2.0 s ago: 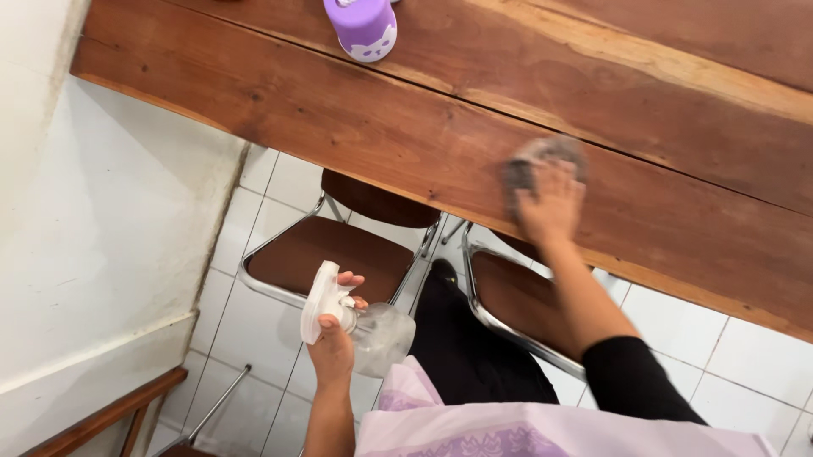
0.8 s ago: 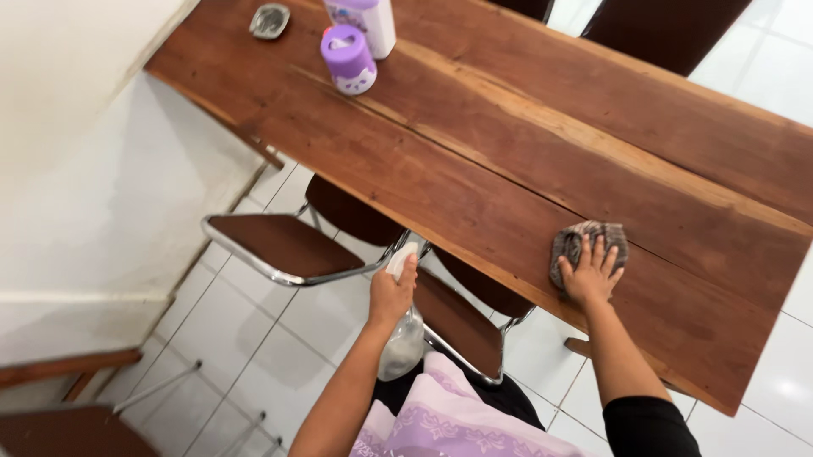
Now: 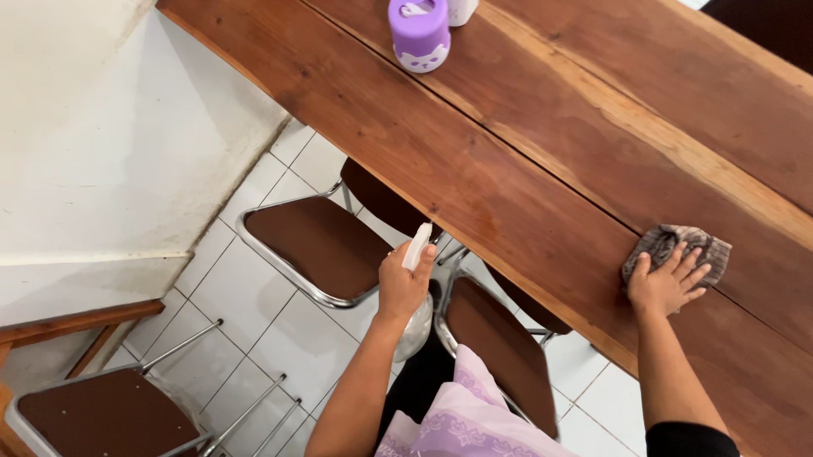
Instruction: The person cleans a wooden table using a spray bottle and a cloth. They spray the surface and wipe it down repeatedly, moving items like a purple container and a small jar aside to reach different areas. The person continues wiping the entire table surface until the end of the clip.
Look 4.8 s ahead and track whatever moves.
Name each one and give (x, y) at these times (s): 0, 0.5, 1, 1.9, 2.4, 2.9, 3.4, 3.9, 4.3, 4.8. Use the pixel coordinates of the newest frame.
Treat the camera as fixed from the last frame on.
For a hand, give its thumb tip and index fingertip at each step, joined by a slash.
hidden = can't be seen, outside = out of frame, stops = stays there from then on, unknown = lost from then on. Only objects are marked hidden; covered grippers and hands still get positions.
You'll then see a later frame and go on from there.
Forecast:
clear spray bottle with white trigger: (415, 317) (346, 255) (338, 249) (392, 284) (404, 324) (454, 347) (450, 344) (379, 233) (336, 221) (365, 235)
gray-brown cleaning cloth: (676, 259) (496, 153) (379, 109) (461, 204) (564, 227) (570, 245) (572, 247) (480, 156) (363, 86) (456, 115)
left hand: (433, 246)/(424, 260) (339, 231)/(355, 230) (320, 232)/(344, 231) (378, 266)/(393, 247) (391, 302)/(401, 277) (449, 327)/(455, 292) (452, 312)/(456, 277) (368, 210)/(384, 196) (319, 200)/(338, 196) (347, 210)/(371, 209)
right hand: (638, 252)/(682, 239) (465, 171)/(492, 142) (373, 134)/(375, 103) (454, 233)/(458, 201) (538, 233)/(566, 214) (545, 254)/(569, 230) (546, 257)/(586, 237) (446, 183)/(479, 141) (339, 117)/(358, 74) (437, 141)/(460, 109)

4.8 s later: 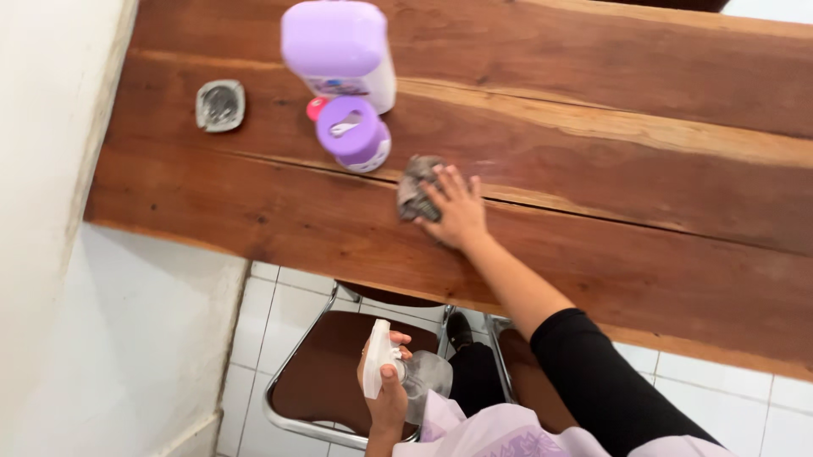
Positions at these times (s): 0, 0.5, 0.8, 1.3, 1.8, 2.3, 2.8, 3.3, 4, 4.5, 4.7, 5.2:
clear spray bottle with white trigger: (410, 377) (509, 397) (585, 437) outside (676, 425) (687, 369) (693, 341) (751, 393) (795, 377) outside outside outside
gray-brown cleaning cloth: (426, 190) (749, 280) (599, 275) (734, 292) outside outside (702, 305) outside (797, 283) (796, 239) outside (761, 300)
left hand: (384, 369)/(399, 338) (488, 383)/(489, 343) (575, 428)/(555, 373) outside/(643, 403) (678, 399)/(645, 350) (691, 351)/(636, 296) (722, 346)/(671, 297) (755, 367)/(709, 328) (794, 343)/(752, 313) outside/(775, 284) outside/(808, 318) outside
right hand: (419, 222)/(426, 182) (702, 272)/(753, 260) (571, 299)/(594, 265) (706, 297)/(728, 269) (790, 316)/outside outside (686, 328)/(677, 293) outside (769, 302)/(772, 266) (780, 265)/(770, 231) outside/(811, 169) (773, 325)/(746, 304)

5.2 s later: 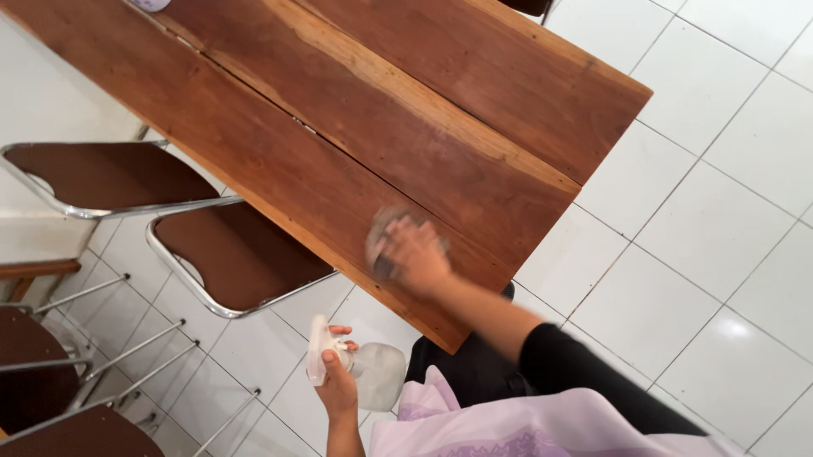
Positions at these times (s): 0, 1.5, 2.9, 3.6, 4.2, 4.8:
clear spray bottle with white trigger: (361, 368) (432, 330) (575, 165) (617, 225) (536, 291) (485, 305)
gray-brown cleaning cloth: (401, 242) (515, 203) (595, 104) (596, 103) (501, 114) (441, 96)
left hand: (326, 349)/(340, 328) (416, 302)/(414, 278) (564, 120)/(558, 113) (581, 196)/(553, 183) (496, 277)/(480, 266) (444, 295)/(441, 286)
right hand: (400, 264)/(387, 239) (501, 229)/(503, 193) (579, 133)/(576, 96) (588, 130)/(575, 93) (504, 166)/(482, 113) (451, 133)/(431, 101)

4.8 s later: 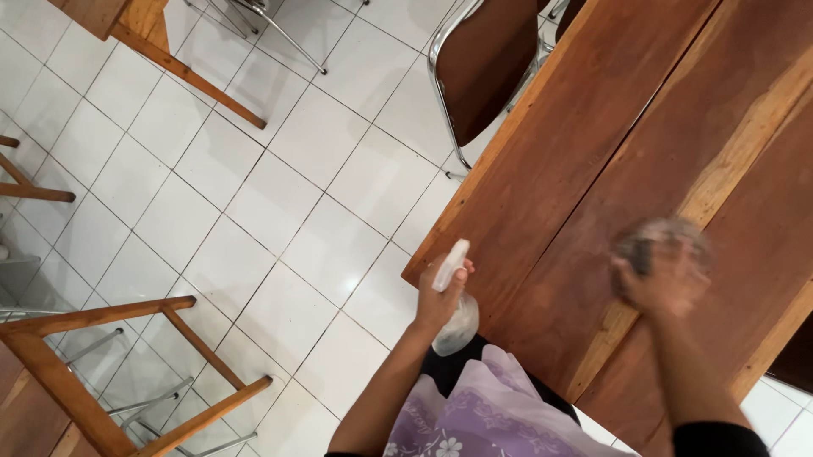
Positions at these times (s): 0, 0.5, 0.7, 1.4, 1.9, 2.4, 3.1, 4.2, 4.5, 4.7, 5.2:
clear spray bottle with white trigger: (455, 308) (498, 317) (516, 328) (607, 367) (630, 334) (556, 302) (565, 296) (584, 345) (586, 362) (576, 388) (592, 427)
gray-brown cleaning cloth: (661, 258) (518, 263) (616, 227) (684, 369) (704, 344) (650, 174) (785, 202) (583, 315) (696, 289) (778, 274) (704, 324)
left hand: (465, 269)/(469, 265) (502, 282)/(501, 262) (523, 294)/(518, 273) (668, 327)/(647, 315) (672, 293)/(657, 287) (569, 285)/(553, 273) (574, 282)/(558, 269) (594, 328)/(577, 305) (595, 348)/(576, 324) (583, 374)/(563, 338) (604, 419)/(589, 382)
right hand: (617, 269)/(653, 246) (501, 283)/(504, 250) (588, 249)/(604, 220) (650, 366)/(685, 350) (673, 342)/(707, 324) (615, 192)/(636, 175) (748, 194)/(787, 178) (565, 333)/(571, 303) (664, 302)/(672, 283) (742, 273)/(777, 249) (667, 329)/(699, 306)

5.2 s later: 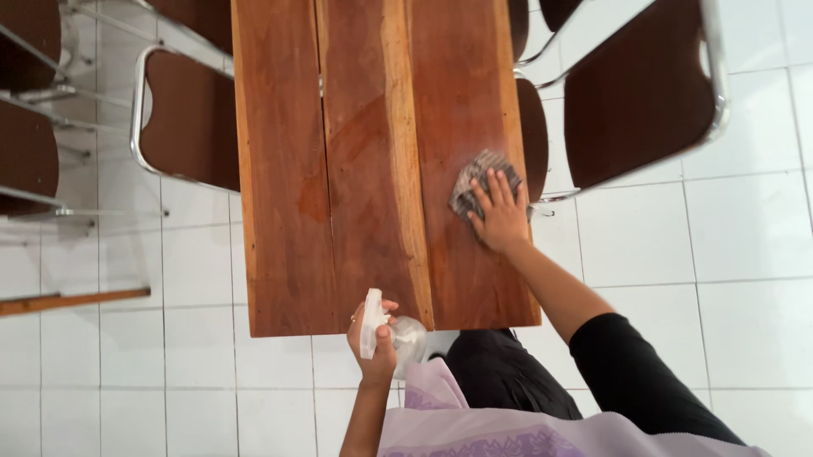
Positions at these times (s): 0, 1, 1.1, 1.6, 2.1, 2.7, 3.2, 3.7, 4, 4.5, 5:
clear spray bottle with white trigger: (395, 338) (363, 388) (363, 374) (356, 338) (351, 380) (345, 393) (350, 415) (379, 408) (405, 374) (489, 300) (492, 229)
gray-brown cleaning cloth: (488, 189) (489, 279) (481, 266) (451, 151) (387, 221) (496, 185) (454, 272) (490, 276) (472, 250) (479, 226) (465, 161)
left hand: (382, 327)/(387, 305) (347, 369)/(357, 335) (346, 356)/(358, 327) (336, 327)/(341, 307) (327, 368)/(336, 351) (322, 382)/(330, 357) (328, 403)/(340, 366) (371, 397)/(370, 367) (399, 351)/(382, 335) (477, 279)/(449, 271) (481, 211)/(455, 215)
right hand: (471, 213)/(475, 180) (463, 295)/(473, 261) (458, 281)/(466, 247) (433, 174)/(435, 140) (383, 252)/(376, 227) (470, 203)/(480, 172) (446, 297)/(441, 270) (468, 298)/(471, 264) (457, 279)/(449, 245) (478, 253)/(454, 227) (468, 187)/(442, 167)

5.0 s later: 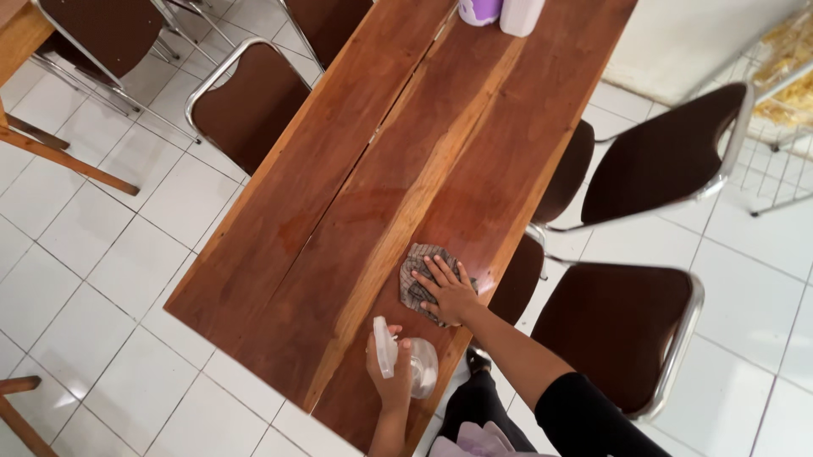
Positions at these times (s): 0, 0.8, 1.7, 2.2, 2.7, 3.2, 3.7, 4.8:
clear spray bottle with white trigger: (409, 361) (451, 295) (408, 266) (405, 257) (403, 269) (400, 268) (401, 267) (423, 385)
gray-brown cleaning cloth: (434, 282) (476, 167) (401, 156) (360, 220) (538, 98) (467, 264) (507, 221) (475, 272)
left hand: (408, 340)/(390, 325) (461, 281)/(440, 278) (411, 253)/(399, 255) (408, 246)/(397, 253) (404, 261)/(376, 263) (398, 257)/(376, 259) (400, 250)/(385, 253) (419, 357)/(402, 351)
right hand: (422, 306)/(413, 273) (467, 183)/(461, 159) (394, 176)/(383, 153) (363, 243)/(348, 217) (515, 109)/(524, 86) (468, 284)/(454, 257) (496, 240)/(502, 207) (469, 296)/(463, 263)

